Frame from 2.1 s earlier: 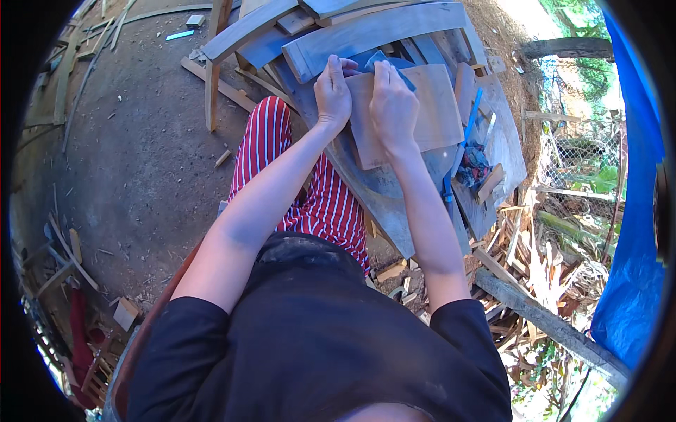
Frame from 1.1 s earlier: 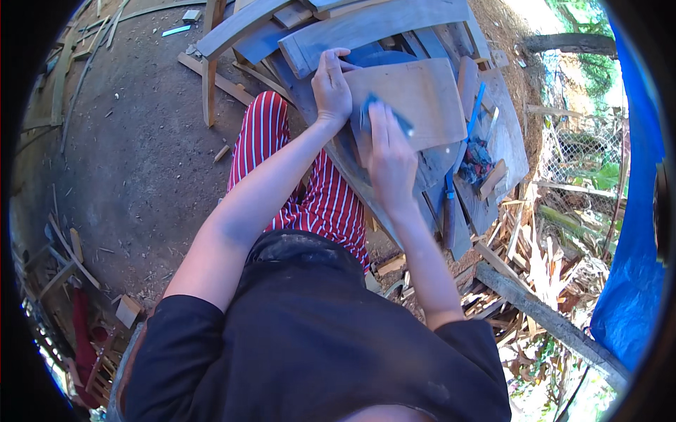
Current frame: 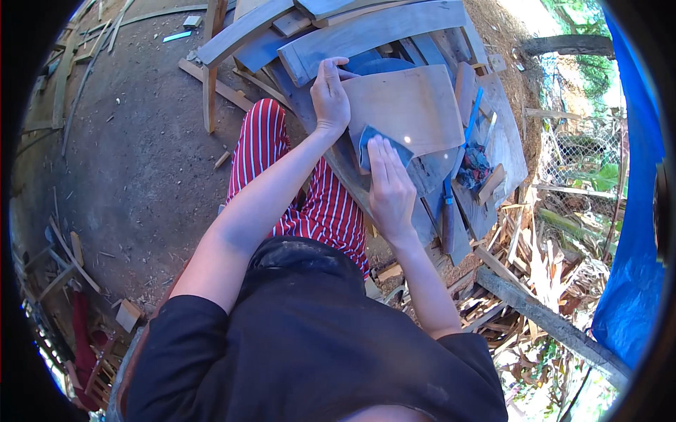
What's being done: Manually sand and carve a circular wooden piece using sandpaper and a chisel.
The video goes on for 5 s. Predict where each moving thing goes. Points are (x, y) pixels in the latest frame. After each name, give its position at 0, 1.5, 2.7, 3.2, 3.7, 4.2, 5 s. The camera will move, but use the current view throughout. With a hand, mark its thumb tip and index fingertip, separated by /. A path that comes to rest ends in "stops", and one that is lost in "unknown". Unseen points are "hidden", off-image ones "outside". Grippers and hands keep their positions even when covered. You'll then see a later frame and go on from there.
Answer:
curved rectangular wooden block: (407, 112) (428, 118) (430, 117) (398, 115) stops
folded dark sandpaper: (384, 146) (412, 71) (396, 54) (423, 103) (439, 126) (447, 95) (429, 208)
left hand: (327, 59)/(346, 61) (332, 59)/(352, 68) (358, 70)/(356, 71) (389, 82)/(392, 70) (390, 82)/(389, 69) (389, 81)/(390, 70) (365, 73)/(367, 75)
right hand: (378, 158)/(377, 129) (387, 78)/(391, 60) (395, 73)/(398, 55) (419, 117)/(422, 95) (430, 139)/(430, 116) (445, 110)/(446, 92) (400, 173)/(414, 159)

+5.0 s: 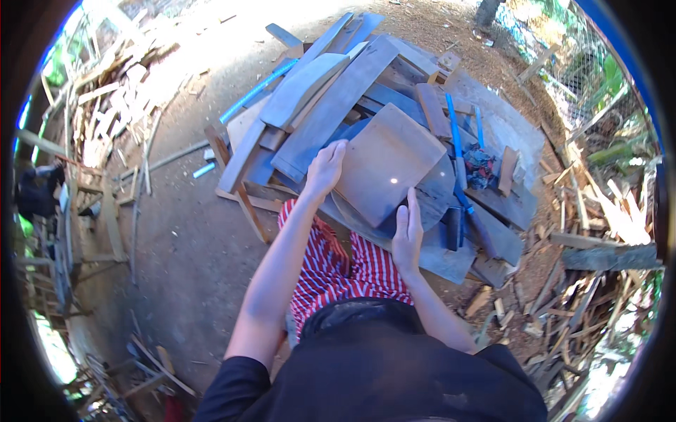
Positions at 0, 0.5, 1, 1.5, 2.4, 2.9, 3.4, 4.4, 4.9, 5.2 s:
curved rectangular wooden block: (384, 164) (385, 168) (393, 171) (396, 168) (393, 182) (303, 136) (252, 143) (475, 155) (486, 173) (510, 180)
left hand: (339, 146)/(345, 145) (334, 208)/(334, 193) (404, 159)/(411, 132) (375, 180)/(375, 149) (353, 187)/(364, 192) (270, 154)/(282, 152) (222, 160)/(234, 156) (437, 136)/(430, 140) (422, 200)/(461, 177) (432, 220)/(461, 210)
right hand: (406, 209)/(416, 191) (423, 215)/(430, 195) (419, 213)/(426, 193) (411, 208)/(419, 189) (437, 199)/(433, 186) (398, 187)/(399, 171) (398, 192)/(398, 176) (474, 177)/(455, 170) (491, 201)/(479, 187) (521, 214)/(521, 202)

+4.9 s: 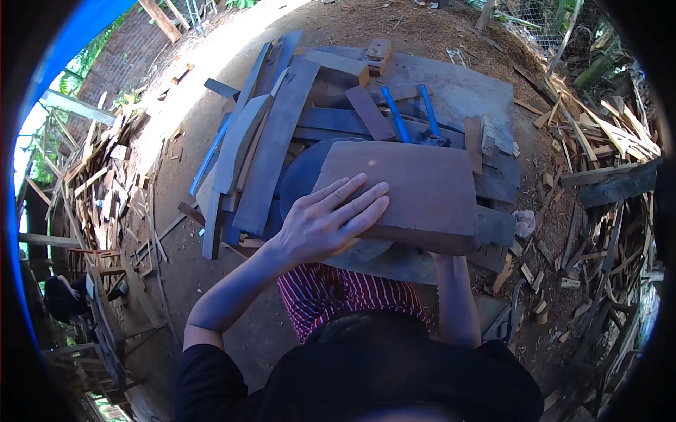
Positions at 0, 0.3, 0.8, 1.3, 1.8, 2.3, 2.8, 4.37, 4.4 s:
curved rectangular wooden block: (401, 195) (406, 214) (416, 237) (459, 120) (470, 74) (472, 88) stops
round wooden disc: (303, 177) (303, 177) (303, 177) (303, 177) (303, 177) (303, 177) (303, 177) (304, 265) (307, 266)
left hand: (363, 231)/(388, 200) (371, 253)/(389, 241) (401, 256)/(413, 204) (353, 164)/(346, 145) (357, 170)/(352, 149) (351, 168)/(347, 148) (360, 177)/(349, 151) (304, 227)/(305, 219) (304, 227)/(307, 219)
right hand: (461, 191)/(449, 177) (497, 196)/(499, 178) (510, 261)/(502, 220) (528, 139)/(514, 141) (513, 77)/(510, 84) (501, 111)/(498, 109) (419, 222)/(417, 200) (418, 232)/(429, 210) (419, 231)/(431, 210)

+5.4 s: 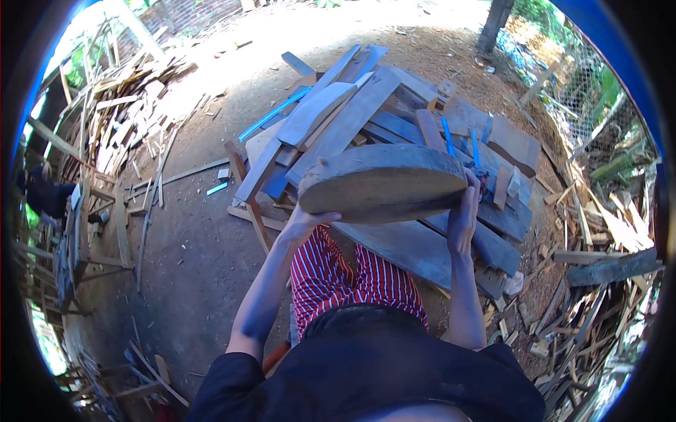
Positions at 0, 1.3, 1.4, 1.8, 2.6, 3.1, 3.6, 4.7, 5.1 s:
round wooden disc: (382, 184) (398, 179) (394, 179) (383, 178) (347, 172) (321, 173) (329, 178) (381, 264) (382, 263)
left hand: (338, 217)/(333, 190) (291, 223)/(268, 205) (308, 197)/(282, 168) (368, 186)/(345, 157) (320, 168)/(292, 167) (286, 168)/(270, 170) (298, 185)/(277, 183) (364, 300)/(370, 295) (365, 303)/(372, 297)
right hand: (469, 187)/(459, 169) (487, 183)/(469, 174) (483, 177)/(466, 167) (453, 162)/(437, 148) (409, 197)/(392, 192) (392, 202)/(373, 201) (396, 204)/(378, 205) (447, 249)/(435, 247) (447, 250)/(434, 249)

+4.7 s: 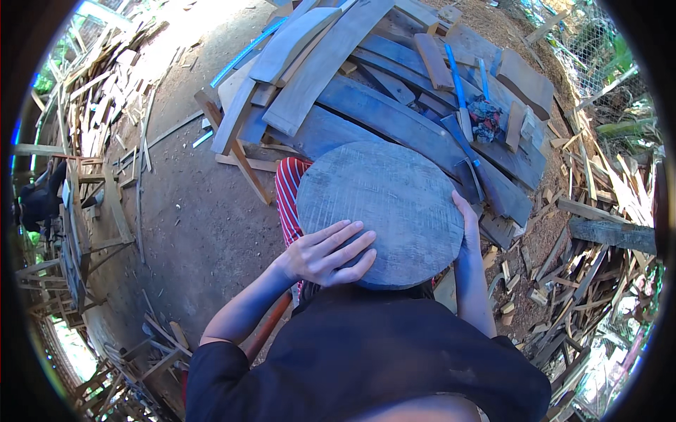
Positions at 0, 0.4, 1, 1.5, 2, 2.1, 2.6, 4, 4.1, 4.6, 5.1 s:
round wooden disc: (380, 214) (380, 214) (382, 214) (381, 184) (372, 141) (370, 142) (372, 144) (379, 127) stops
wide chisel with brown wooden handle: (476, 162) (476, 162) (476, 162) (476, 162) (476, 162) (476, 162) (476, 162) (480, 166) (481, 169) (404, 213) (389, 194)
left hand: (364, 258)/(370, 253) (364, 260)/(372, 254) (366, 257)/(373, 252) (345, 235)/(375, 220) (320, 168)/(357, 153) (317, 167)/(355, 153) (309, 177)/(341, 154) (348, 136)/(338, 112) (385, 152)/(385, 123) (431, 172)/(416, 182) (422, 158)/(407, 165)
right hand: (455, 193)/(440, 189) (455, 194)/(440, 192) (458, 189)/(443, 188) (455, 178)/(441, 168) (433, 156)/(435, 143) (431, 170)/(440, 159) (437, 178)/(443, 160) (475, 191)/(491, 181) (472, 197)/(489, 186) (412, 217)/(411, 209) (401, 198)/(394, 199)

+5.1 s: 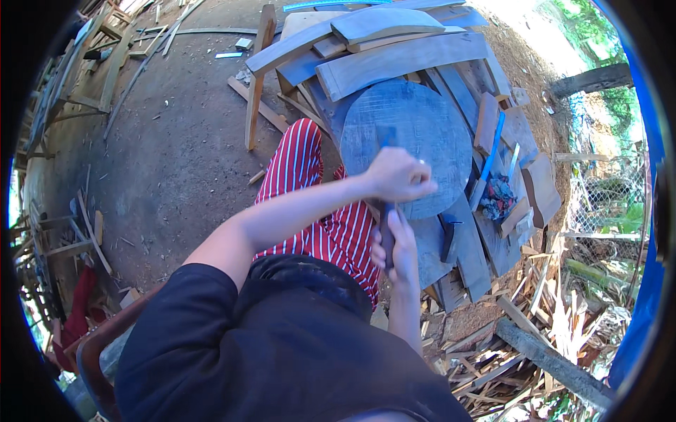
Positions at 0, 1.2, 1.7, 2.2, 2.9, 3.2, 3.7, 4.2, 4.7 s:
round wooden disc: (406, 146) (406, 146) (408, 131) (439, 148) (470, 126) (470, 126) (443, 153) stops
wide chisel with brown wooden handle: (387, 209) (388, 231) (410, 176) (432, 186) (428, 209) (432, 201) (440, 227) (452, 210) (450, 212)
left hand: (434, 195)/(416, 193) (437, 207)/(413, 207) (377, 102)/(379, 86) (404, 156)/(388, 122) (458, 206)/(434, 197) (482, 134)/(480, 126) (454, 128)/(454, 111) (454, 113)/(454, 97) (450, 115)/(446, 101)
right hand: (395, 219)/(386, 216) (398, 234)/(378, 229) (417, 205)/(395, 195) (434, 216)/(411, 202) (435, 203)/(416, 207) (427, 227)/(408, 218) (417, 244)/(417, 240) (421, 212)/(423, 219) (420, 219)/(426, 213)

